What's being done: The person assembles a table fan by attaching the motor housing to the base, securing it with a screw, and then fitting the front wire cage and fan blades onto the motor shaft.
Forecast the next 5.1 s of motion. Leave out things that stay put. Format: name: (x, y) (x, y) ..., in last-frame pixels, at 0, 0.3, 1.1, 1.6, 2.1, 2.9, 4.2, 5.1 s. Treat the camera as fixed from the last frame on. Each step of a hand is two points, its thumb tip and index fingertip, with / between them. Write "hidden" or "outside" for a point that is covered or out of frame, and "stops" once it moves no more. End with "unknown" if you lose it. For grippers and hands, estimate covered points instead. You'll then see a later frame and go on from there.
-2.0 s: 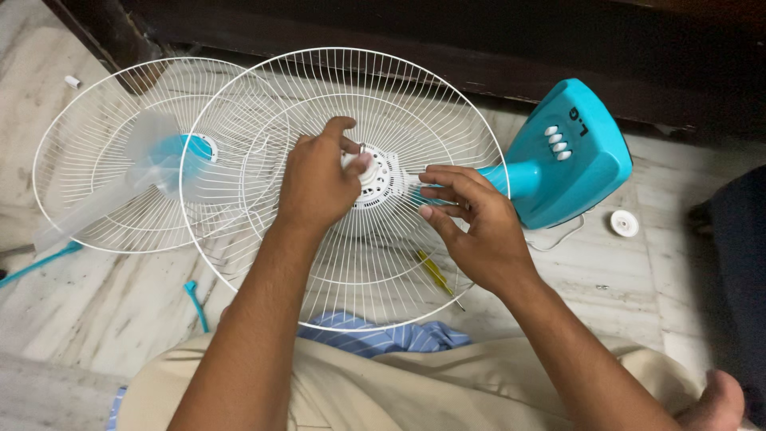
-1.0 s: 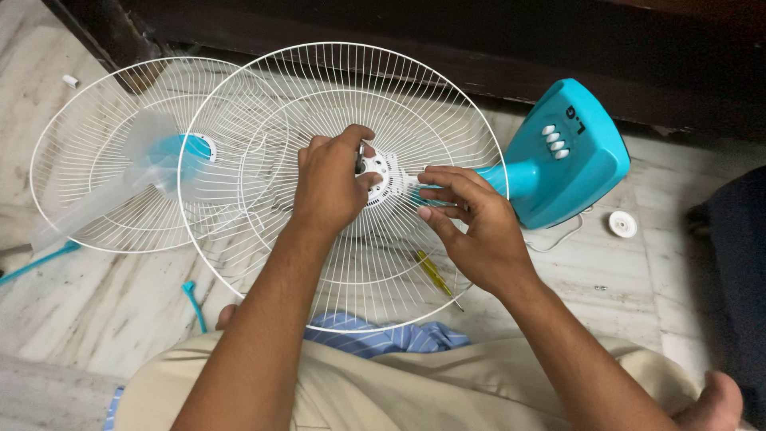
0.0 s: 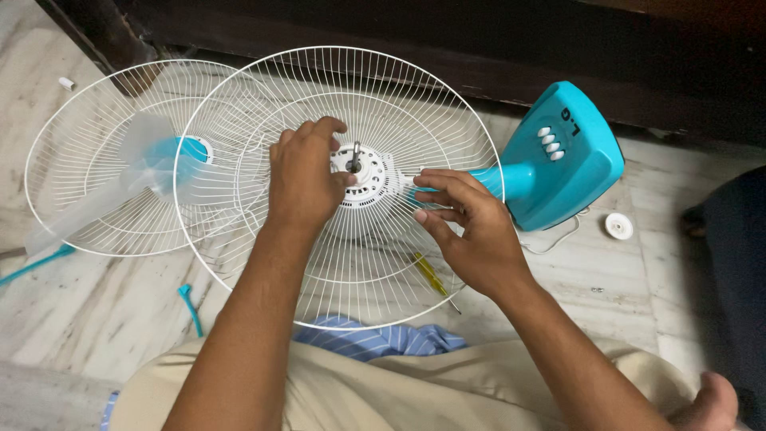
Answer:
turquoise table fan body: (540, 169) (540, 169) (540, 169) (540, 169) (540, 169) (540, 169) (540, 169) (559, 192)
white rear wire cage: (340, 187) (340, 191) (340, 188) (341, 190) (340, 190) (339, 189) (340, 192) (354, 210)
white plastic lock nut: (354, 168) (356, 172) (359, 168) (356, 172) (356, 170) (354, 171) (357, 173) (375, 185)
left hand: (350, 184)/(341, 132) (377, 190)/(358, 139) (367, 185)/(371, 140) (345, 181)/(348, 147) (370, 181)/(359, 133) (340, 183)/(342, 149) (363, 190)/(366, 144) (374, 179)/(372, 175)
right hand: (419, 217)/(412, 184) (417, 218)/(412, 184) (415, 220)/(411, 184) (415, 221)/(411, 185) (414, 223)/(411, 186) (414, 221)/(410, 184) (487, 181)/(496, 157) (607, 181)/(638, 167)

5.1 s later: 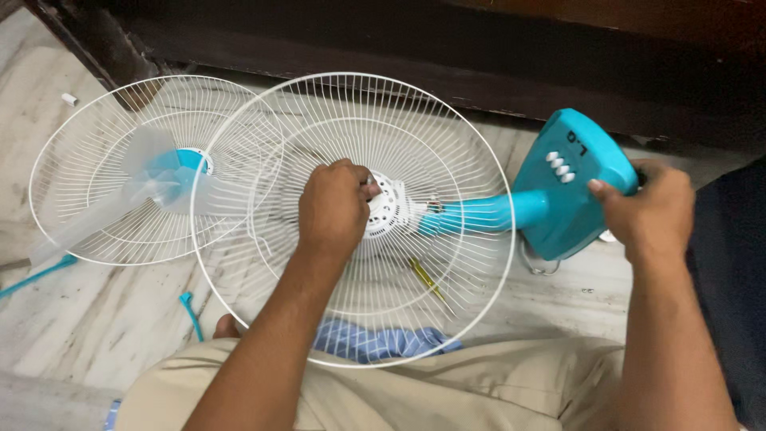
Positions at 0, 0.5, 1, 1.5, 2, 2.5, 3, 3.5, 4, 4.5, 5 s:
turquoise table fan body: (548, 198) (550, 208) (544, 207) (547, 214) stops
left hand: (372, 187)/(370, 184) (380, 225)/(373, 176) (357, 207)/(358, 173) (377, 230)/(368, 178) (377, 225)/(365, 176) (359, 208)/(361, 175) (382, 226)/(369, 176) (362, 215)/(361, 174) (383, 234)/(361, 177) (378, 224)/(360, 170) (356, 215)/(354, 169)
right hand: (593, 186)/(622, 172) (578, 166)/(610, 138) (394, 230)/(391, 180) (392, 234)/(394, 181) (392, 233)/(387, 192) (400, 233)/(393, 196) (394, 236)/(398, 178) (397, 236)/(391, 198) (390, 239)/(391, 182) (395, 242)/(385, 177) (407, 238)/(386, 201)

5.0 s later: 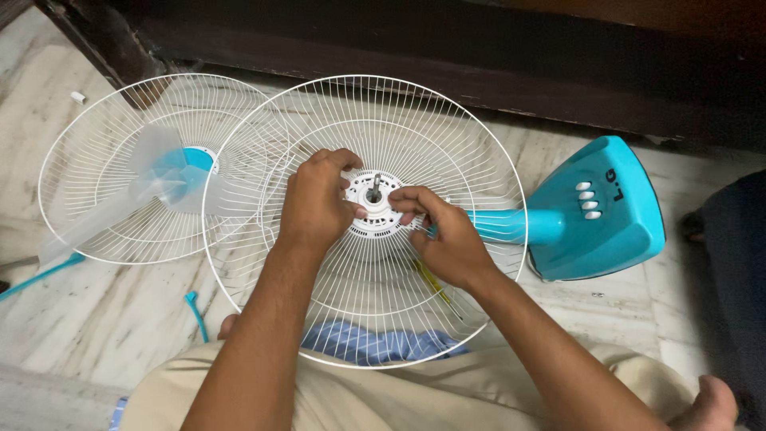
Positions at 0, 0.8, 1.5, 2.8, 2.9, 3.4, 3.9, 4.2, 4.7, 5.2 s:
turquoise table fan body: (561, 219) (561, 219) (561, 219) (572, 215) (574, 215) (580, 212) (567, 222) stops
left hand: (363, 214)/(362, 167) (395, 223)/(367, 168) (381, 225)/(369, 164) (385, 185)/(386, 184) (383, 185)/(387, 184) (392, 198)/(388, 186) (385, 229)/(373, 183) (377, 225)/(373, 187) (369, 218)/(374, 184) (380, 220)/(377, 183)
right hand: (415, 238)/(394, 200) (409, 225)/(403, 170) (419, 221)/(402, 190) (514, 210)/(519, 175) (519, 213)/(519, 172) (510, 204)/(521, 165) (410, 233)/(409, 181) (402, 242)/(399, 185) (415, 238)/(406, 201) (408, 228)/(405, 196)

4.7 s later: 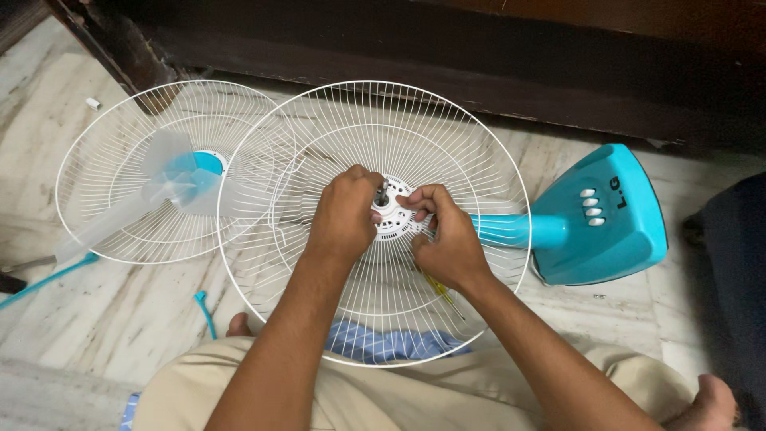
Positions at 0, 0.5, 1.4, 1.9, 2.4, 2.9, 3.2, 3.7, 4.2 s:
translucent three-blade fan propeller: (166, 188) (166, 188) (162, 181) (106, 146) (280, 54) (480, 116) (530, 100) (411, 173) (398, 180)
left hand: (376, 219)/(380, 185) (386, 221)/(383, 185) (198, 176)/(202, 195) (149, 134)/(135, 137) (364, 145)/(331, 109) (526, 248)/(490, 172) (379, 149)/(345, 106) (252, 130)/(267, 133) (195, 125)/(210, 132)
right hand: (421, 239)/(412, 202) (414, 229)/(411, 197) (417, 219)/(419, 187) (422, 219)/(424, 189) (478, 172)/(463, 160) (528, 185)/(503, 166) (532, 177)/(507, 177) (469, 197)/(464, 194) (457, 204)/(461, 188)

